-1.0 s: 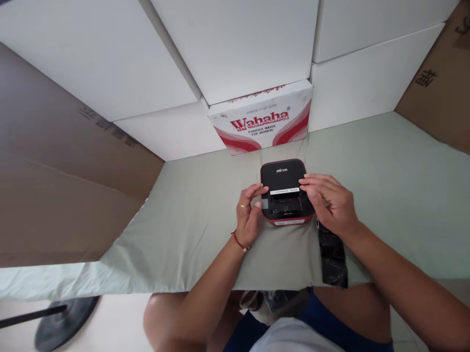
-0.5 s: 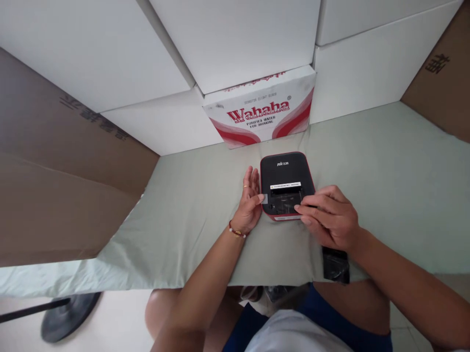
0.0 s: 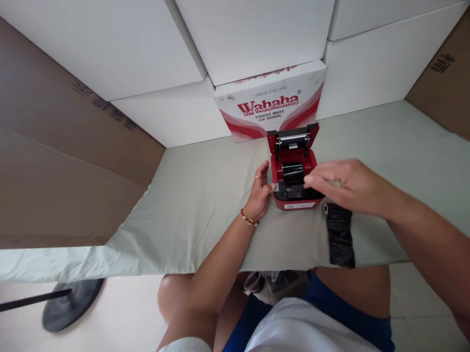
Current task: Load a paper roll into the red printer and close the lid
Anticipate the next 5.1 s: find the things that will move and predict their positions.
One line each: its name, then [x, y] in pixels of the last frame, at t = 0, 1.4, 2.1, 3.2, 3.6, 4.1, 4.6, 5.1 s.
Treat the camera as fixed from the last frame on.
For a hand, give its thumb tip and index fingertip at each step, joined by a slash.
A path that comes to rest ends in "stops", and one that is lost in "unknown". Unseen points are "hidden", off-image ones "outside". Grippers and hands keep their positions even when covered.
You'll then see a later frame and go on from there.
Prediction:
black paper roll with long tail: [293, 173] [367, 199] [364, 203] stops
black paper roll with short tail: [338, 209] [338, 209] [339, 180] [289, 172] [289, 172] hidden hidden hidden
left hand: [274, 185]/[268, 163] [274, 182]/[271, 166] [257, 171]/[265, 171] [299, 213]/[313, 199] [299, 214]/[314, 198] [275, 199]/[272, 172] [273, 185]/[262, 163] [275, 185]/[260, 157]

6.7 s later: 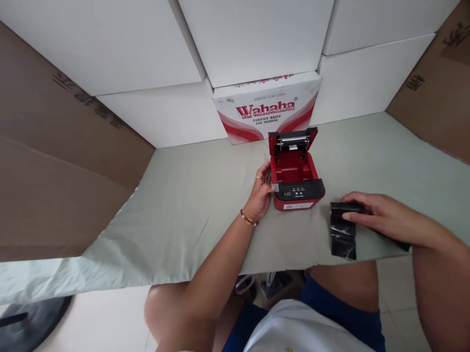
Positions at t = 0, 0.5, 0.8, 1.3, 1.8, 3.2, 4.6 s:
black paper roll with long tail: [365, 209] [356, 203] [333, 191] [294, 169] [290, 172] hidden [295, 173]
black paper roll with short tail: [344, 209] [331, 210] stops
right hand: [347, 211]/[340, 205] [367, 205]/[348, 199] unknown

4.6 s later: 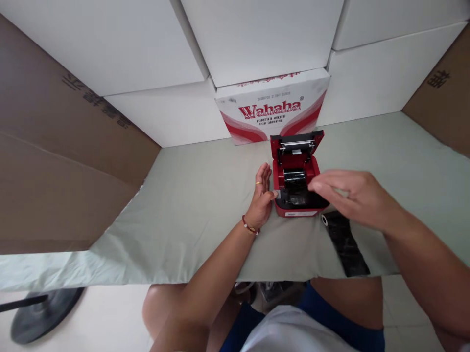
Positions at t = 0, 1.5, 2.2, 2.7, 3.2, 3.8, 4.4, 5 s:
black paper roll with long tail: [295, 179] [294, 174] [295, 173] [295, 173] [323, 188] [363, 208] stops
black paper roll with short tail: [334, 219] [334, 219] [334, 219] [334, 219] [334, 219] [348, 234] [295, 175] [291, 179]
left hand: [278, 192]/[267, 165] [277, 190]/[273, 169] [277, 189]/[273, 170] [277, 190]/[274, 170] [274, 186]/[273, 170] [272, 184]/[273, 177] [291, 213]/[295, 200] [294, 215]/[304, 203]
right hand: [313, 187]/[306, 195] [298, 177]/[290, 169] [297, 175]/[289, 169] [294, 175]/[290, 168] unknown

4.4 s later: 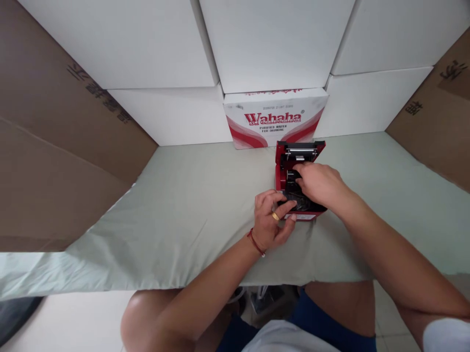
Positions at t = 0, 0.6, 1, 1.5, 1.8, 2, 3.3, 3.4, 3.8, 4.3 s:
black paper roll with short tail: [295, 180] [293, 183] [296, 183] [296, 183] [296, 183] [296, 183] [296, 183] [294, 182] [293, 181] [362, 205]
left hand: [292, 215]/[297, 202] [295, 217]/[306, 205] [298, 217]/[312, 206] [296, 217]/[302, 197] [274, 196]/[277, 173] [276, 193]/[277, 173] stops
right hand: [299, 179]/[294, 174] [297, 171]/[295, 176] [321, 140]/[313, 136] [322, 190]/[307, 185] [324, 188]/[307, 185] [320, 192]/[305, 187] [307, 176]/[299, 181] [302, 181]/[296, 180] [298, 183]/[294, 176] [360, 209]/[343, 204]

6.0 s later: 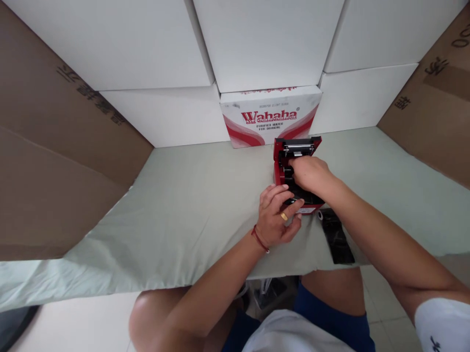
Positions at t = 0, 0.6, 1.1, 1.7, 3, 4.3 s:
red printer with black lid: [297, 187] [299, 187] [301, 182] [305, 180] [298, 186] [300, 185]
black paper roll with long tail: [293, 175] [294, 178] hidden hidden [293, 180] [371, 208]
left hand: [298, 217]/[307, 203] [295, 215]/[308, 205] [295, 214]/[308, 204] [275, 190]/[278, 171] [279, 188]/[268, 168] [274, 185]/[271, 172]
right hand: [294, 174]/[288, 170] [320, 138]/[311, 132] [326, 182]/[307, 183] [325, 185]/[310, 183] [302, 174]/[299, 181] [366, 203]/[358, 203]

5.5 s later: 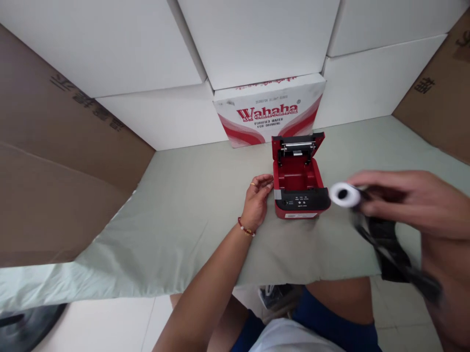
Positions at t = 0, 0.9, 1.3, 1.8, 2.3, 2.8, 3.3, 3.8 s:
black paper roll with short tail: [361, 196] [293, 172] [292, 174] [296, 180] stops
left hand: [271, 185]/[269, 177] [297, 216]/[303, 201] [297, 216]/[305, 201] [304, 225]/[320, 207] [307, 225]/[322, 212] [268, 190]/[280, 174] [276, 191]/[264, 165] [279, 195]/[265, 164]
right hand: [356, 208]/[343, 192] [298, 172]/[295, 166] [297, 173]/[290, 169] [324, 141]/[316, 150] [328, 166]/[309, 169] [323, 188]/[308, 182] [321, 216]/[307, 201] [319, 216]/[308, 203]

